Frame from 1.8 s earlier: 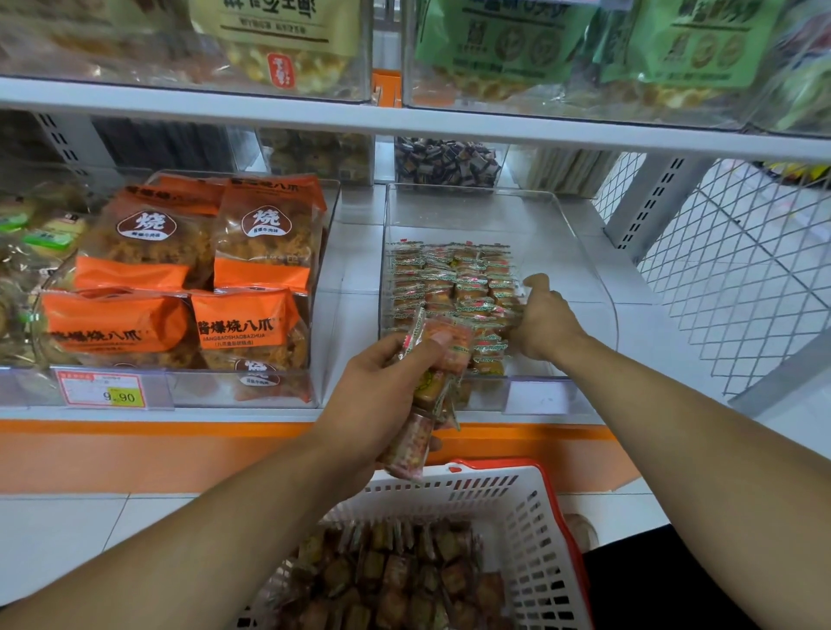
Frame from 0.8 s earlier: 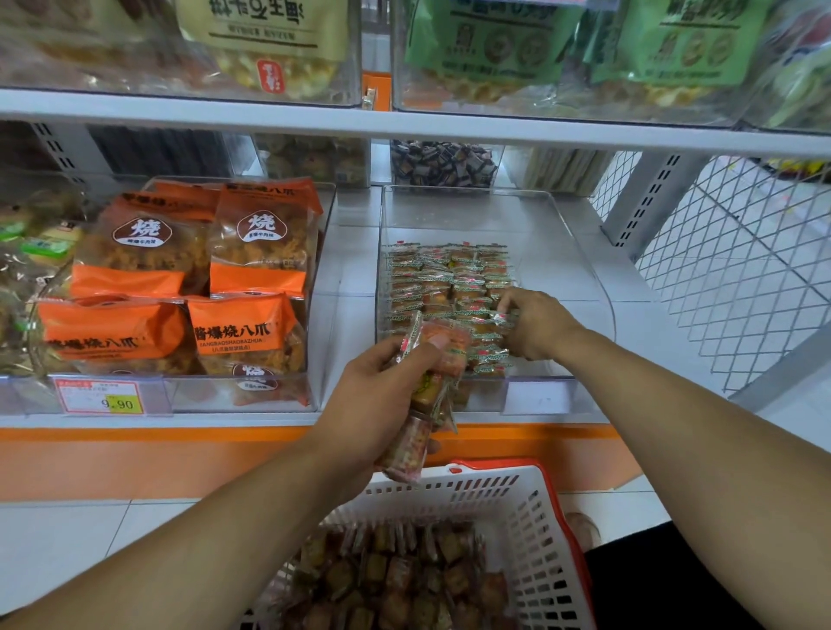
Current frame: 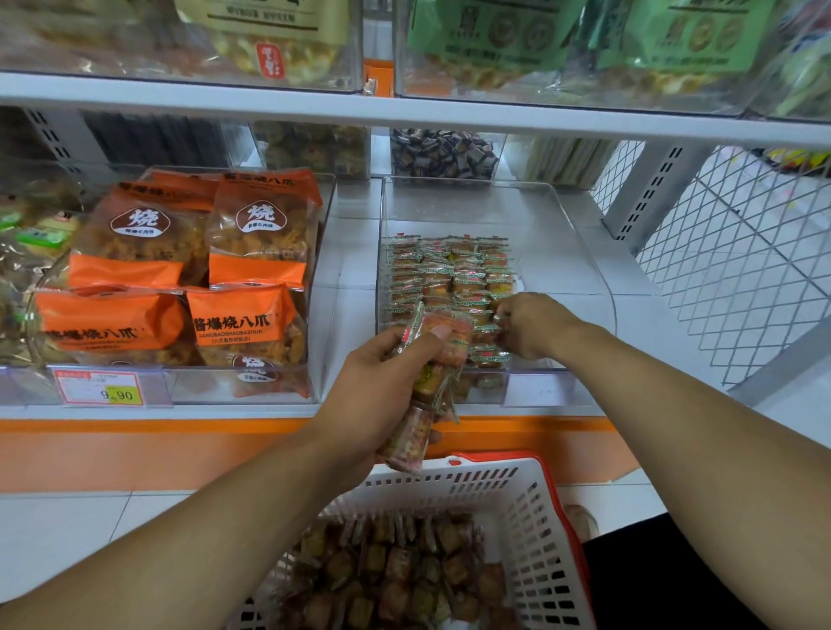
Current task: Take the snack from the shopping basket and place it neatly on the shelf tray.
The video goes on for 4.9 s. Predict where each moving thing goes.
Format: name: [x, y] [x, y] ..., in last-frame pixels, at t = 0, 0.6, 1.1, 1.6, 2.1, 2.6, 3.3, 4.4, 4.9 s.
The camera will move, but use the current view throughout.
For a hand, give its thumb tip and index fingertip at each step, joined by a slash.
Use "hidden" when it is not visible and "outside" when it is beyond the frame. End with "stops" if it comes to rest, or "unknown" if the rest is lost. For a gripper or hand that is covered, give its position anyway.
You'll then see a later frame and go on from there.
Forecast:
bunch of small wrapped snacks: [425, 386] [423, 386] [423, 383] [414, 396] [406, 388] [399, 386] [413, 378] [417, 389] [417, 395]
orange wrapped snack: [447, 338] [445, 338] [442, 333] [457, 321] [475, 321] [449, 333] [513, 293] hidden hidden
left hand: [447, 327]/[443, 336] [448, 327]/[444, 335] [444, 322]/[445, 334] [464, 353]/[447, 337] [431, 312]/[441, 325] [396, 323]/[436, 303] [430, 292]/[442, 298] [440, 312]/[446, 312] [443, 316]/[447, 316]
right hand: [496, 339]/[497, 328] [491, 334]/[502, 276] [487, 289]/[484, 249] [471, 335]/[444, 304] [490, 346]/[468, 309] [473, 351]/[435, 343] [515, 319]/[495, 275] [531, 351]/[524, 299] [529, 349]/[514, 308]

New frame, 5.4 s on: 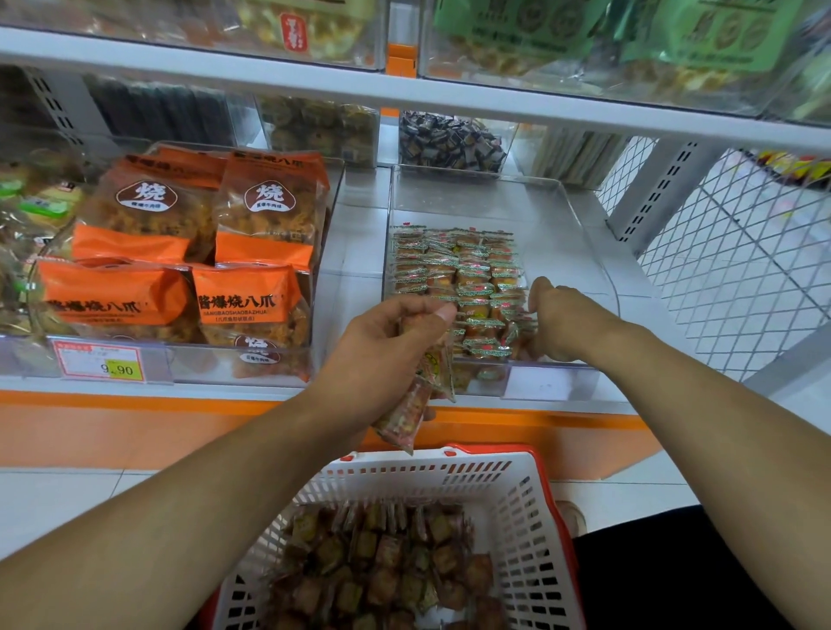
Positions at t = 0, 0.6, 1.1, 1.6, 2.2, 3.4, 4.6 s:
bunch of small wrapped snacks: [422, 382] [423, 386] [423, 385] [421, 374] [405, 378] [418, 399] hidden
green-label wrapped snack: hidden hidden [436, 358] [438, 338] [450, 306] [484, 350] hidden
left hand: [453, 306]/[455, 305] [459, 312]/[459, 312] [445, 318]/[461, 315] [419, 298]/[452, 290] [398, 278]/[403, 281] [467, 317]/[462, 297] [465, 376]/[457, 383]
right hand: [528, 353]/[535, 304] [523, 346]/[534, 336] [544, 342]/[534, 335] [445, 365]/[443, 291] [468, 320]/[445, 295] [506, 349]/[473, 327] [526, 327]/[503, 330]

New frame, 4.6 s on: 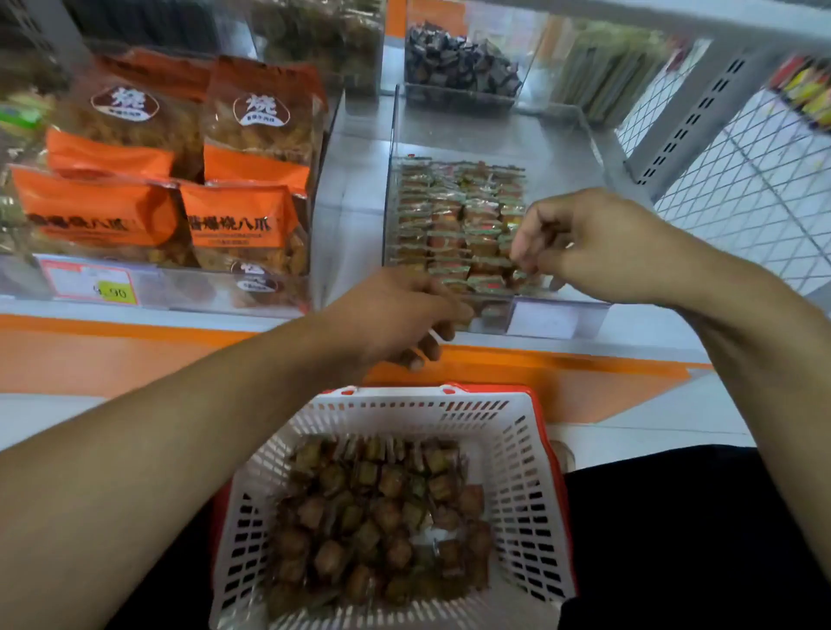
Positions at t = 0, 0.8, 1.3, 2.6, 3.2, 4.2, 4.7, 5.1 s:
handful of small wrapped snacks: hidden hidden hidden [421, 362] [430, 311] [434, 304] [453, 279] [451, 285]
green-label wrapped snack: hidden hidden hidden [484, 317] [491, 261] [488, 275] hidden hidden
left hand: [467, 311]/[459, 319] [312, 561]/[324, 492] [321, 549]/[331, 493] [445, 344]/[476, 340] [465, 243]/[473, 263] [469, 239]/[462, 270] [474, 214]/[472, 236] [470, 216]/[466, 236]
right hand: [534, 262]/[509, 265] [369, 465]/[395, 433] [363, 458]/[386, 441] [483, 332]/[465, 220] [502, 277]/[482, 199] [493, 306]/[474, 240] [560, 186]/[545, 165] [534, 208]/[541, 161]

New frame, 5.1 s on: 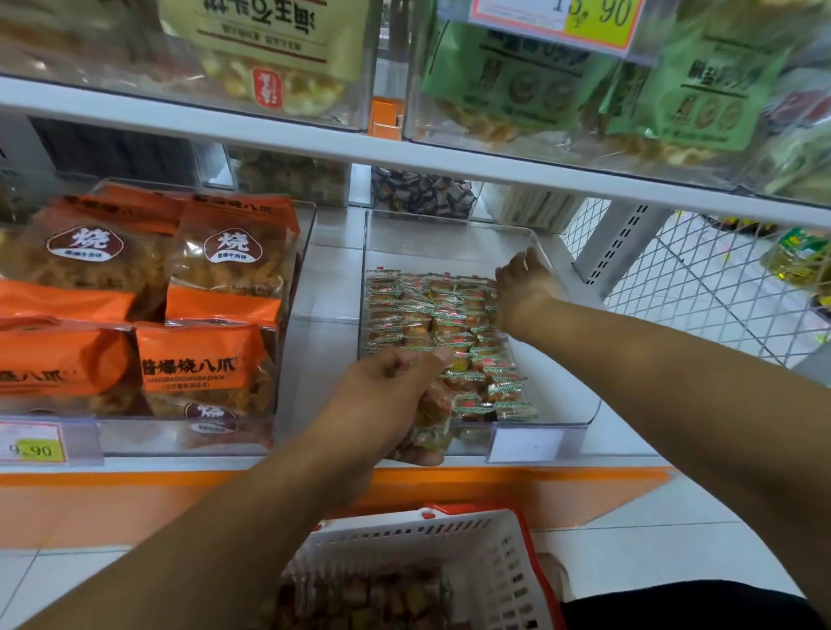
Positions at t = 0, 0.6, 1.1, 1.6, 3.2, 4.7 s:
orange wrapped snack: hidden [431, 390] [463, 387] [460, 426] hidden hidden
left hand: [447, 346]/[443, 362] [431, 329]/[445, 363] [405, 415]/[431, 347] [419, 422]/[446, 341] [478, 463]/[468, 371] outside
right hand: [501, 313]/[503, 270] [431, 331]/[435, 322] [456, 420]/[440, 356] [466, 451]/[446, 391] [530, 332]/[528, 294] outside

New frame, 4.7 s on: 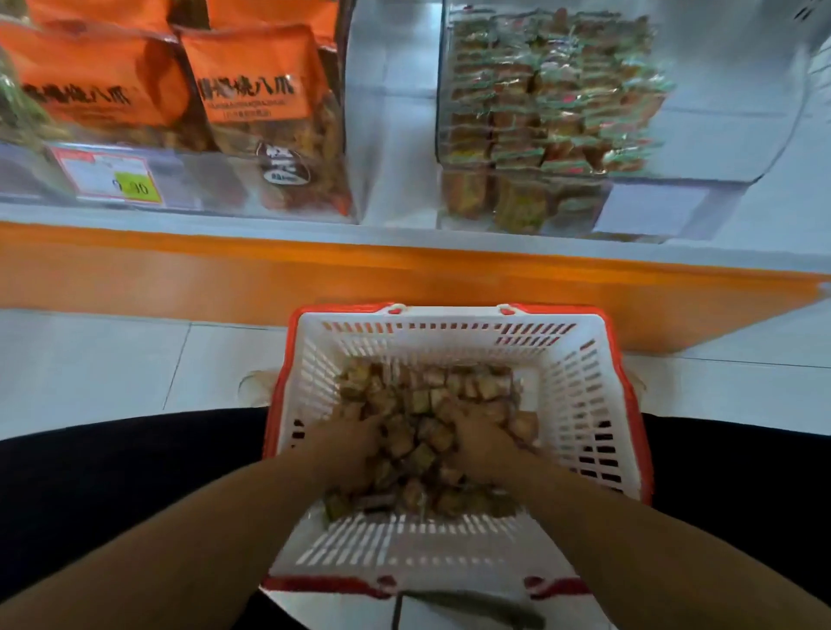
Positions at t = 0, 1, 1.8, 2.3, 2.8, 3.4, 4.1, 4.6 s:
handful of small wrapped snacks: hidden [428, 423] [452, 274] [483, 235] [513, 258] [501, 268] stops
brown wrapped snack: hidden hidden [549, 169] [605, 103] [607, 109] [482, 156] [474, 179] [467, 186]
left hand: [386, 461]/[390, 415] [428, 436]/[429, 396] [464, 217]/[501, 248] [526, 231]/[518, 229] [559, 265]/[537, 249] [541, 276]/[516, 264] [543, 272]/[516, 259] [545, 265]/[519, 251]
right hand: [442, 456]/[445, 406] [431, 433]/[426, 418] [491, 211]/[493, 139] [572, 134]/[567, 90] [594, 122]/[601, 78] [466, 174]/[453, 135] [480, 170]/[465, 150] [466, 167]/[454, 150]

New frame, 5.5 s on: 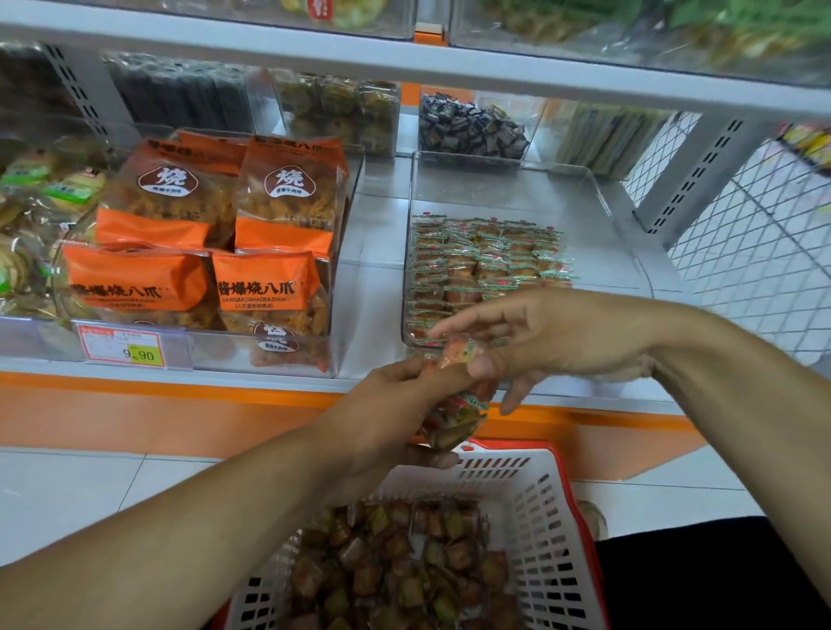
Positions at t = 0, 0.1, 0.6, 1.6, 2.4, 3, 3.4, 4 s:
handful of small wrapped snacks: [454, 403] [455, 412] [456, 400] [459, 392] [427, 341] [443, 373] stops
orange wrapped snack: [462, 361] [469, 357] [571, 282] hidden hidden hidden hidden hidden
orange wrapped snack: hidden hidden [451, 371] [468, 355] [518, 320] [520, 319] [505, 321] [518, 335]
left hand: [485, 363]/[479, 385] [483, 347]/[481, 384] [498, 373]/[480, 367] [450, 334]/[480, 355] [459, 328]/[451, 295] [470, 355]/[468, 331] [477, 358]/[474, 332] [478, 363]/[475, 336]
right hand: [474, 375]/[432, 344] [481, 378]/[439, 335] [558, 287]/[562, 269] [465, 348]/[451, 360] [535, 324]/[499, 311] [512, 306]/[502, 323] [504, 317]/[488, 300] [528, 349]/[489, 320]

